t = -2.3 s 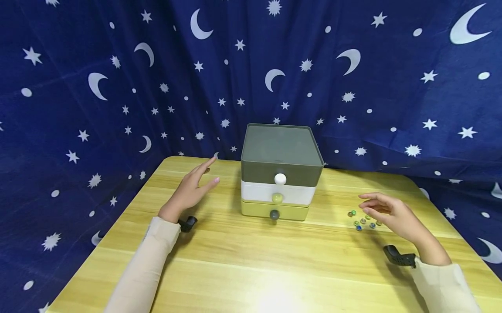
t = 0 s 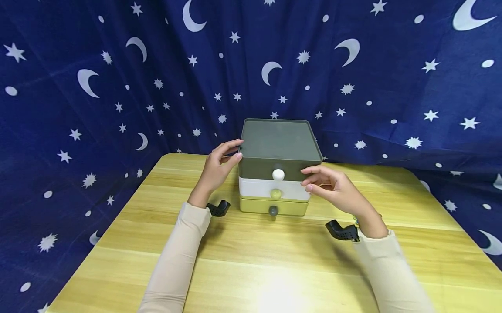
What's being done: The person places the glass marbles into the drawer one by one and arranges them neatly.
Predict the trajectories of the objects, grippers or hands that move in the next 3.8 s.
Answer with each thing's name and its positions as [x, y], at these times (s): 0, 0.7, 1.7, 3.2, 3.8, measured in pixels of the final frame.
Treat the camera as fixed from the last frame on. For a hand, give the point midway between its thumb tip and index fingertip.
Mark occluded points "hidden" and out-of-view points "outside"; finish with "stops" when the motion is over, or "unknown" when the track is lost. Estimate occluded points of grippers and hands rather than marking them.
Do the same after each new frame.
dark gray drawer with white knob: [278, 170] [278, 170] [278, 169] [279, 178] [280, 182]
right hand: [312, 182] [294, 179] [284, 176] [288, 195] [291, 206]

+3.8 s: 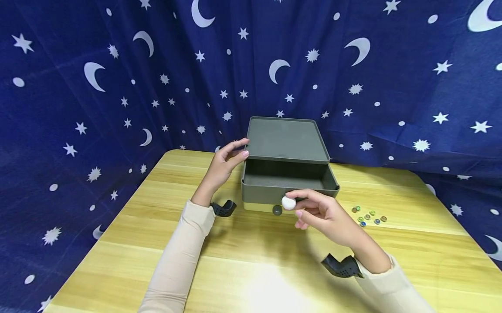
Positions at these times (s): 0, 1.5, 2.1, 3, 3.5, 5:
dark gray drawer with white knob: [288, 182] [288, 195] [288, 200] stops
right hand: [299, 206] [300, 242] [301, 256] [328, 261] [365, 231] [396, 198]

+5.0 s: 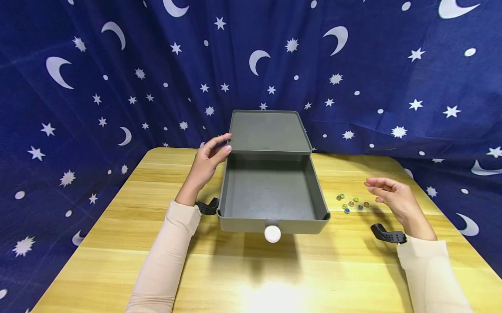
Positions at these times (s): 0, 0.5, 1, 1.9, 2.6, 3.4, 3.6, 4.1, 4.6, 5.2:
brown glass marble: [366, 204] [366, 204] [366, 204] [365, 203] [367, 191] [362, 180] [361, 178] [357, 176] [350, 176] [343, 178]
right hand: [376, 186] [374, 195] [371, 201] [373, 207] [374, 194] [370, 182] [367, 181] [364, 179] [358, 179] [352, 180]

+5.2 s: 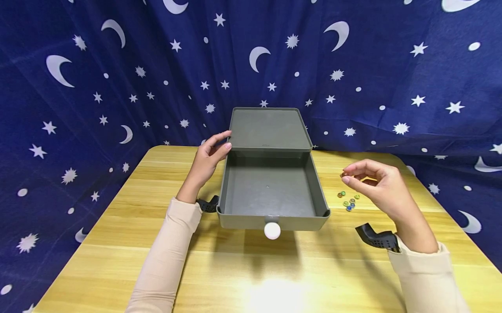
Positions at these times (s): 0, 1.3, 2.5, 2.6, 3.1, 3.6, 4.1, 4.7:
brown glass marble: [343, 175] [319, 177] [301, 175] [301, 175] [290, 204] hidden hidden hidden
right hand: [353, 178] [327, 181] [307, 178] [307, 178] [307, 178] [313, 176] [323, 176] [339, 175]

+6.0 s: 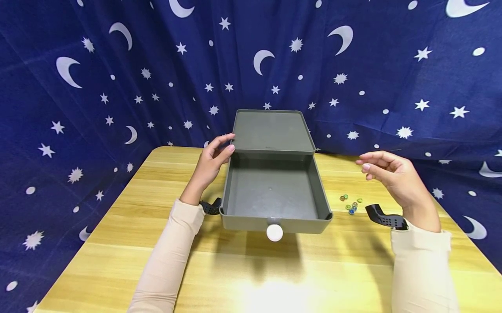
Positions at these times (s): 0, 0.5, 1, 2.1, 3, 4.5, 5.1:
yellow-green glass marble: [359, 200] [359, 200] [359, 200] [359, 200] [359, 199] [362, 190] [362, 179]
right hand: [370, 164] [372, 167] [372, 175] [367, 190] [364, 198] [368, 189] [370, 181]

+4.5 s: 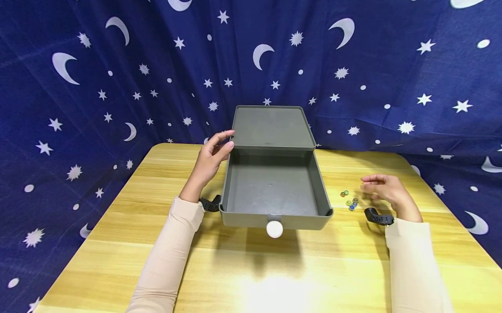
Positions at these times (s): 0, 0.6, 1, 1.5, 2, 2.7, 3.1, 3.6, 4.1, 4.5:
yellow-green glass marble: [362, 186] [363, 175] [363, 170] [363, 167] [360, 164] [351, 163] [343, 165] [336, 168] [328, 171] [321, 173]
right hand: [369, 185] [371, 177] [371, 172] [371, 169] [368, 167] [359, 166] [352, 168] [346, 170] [338, 175] [332, 176]

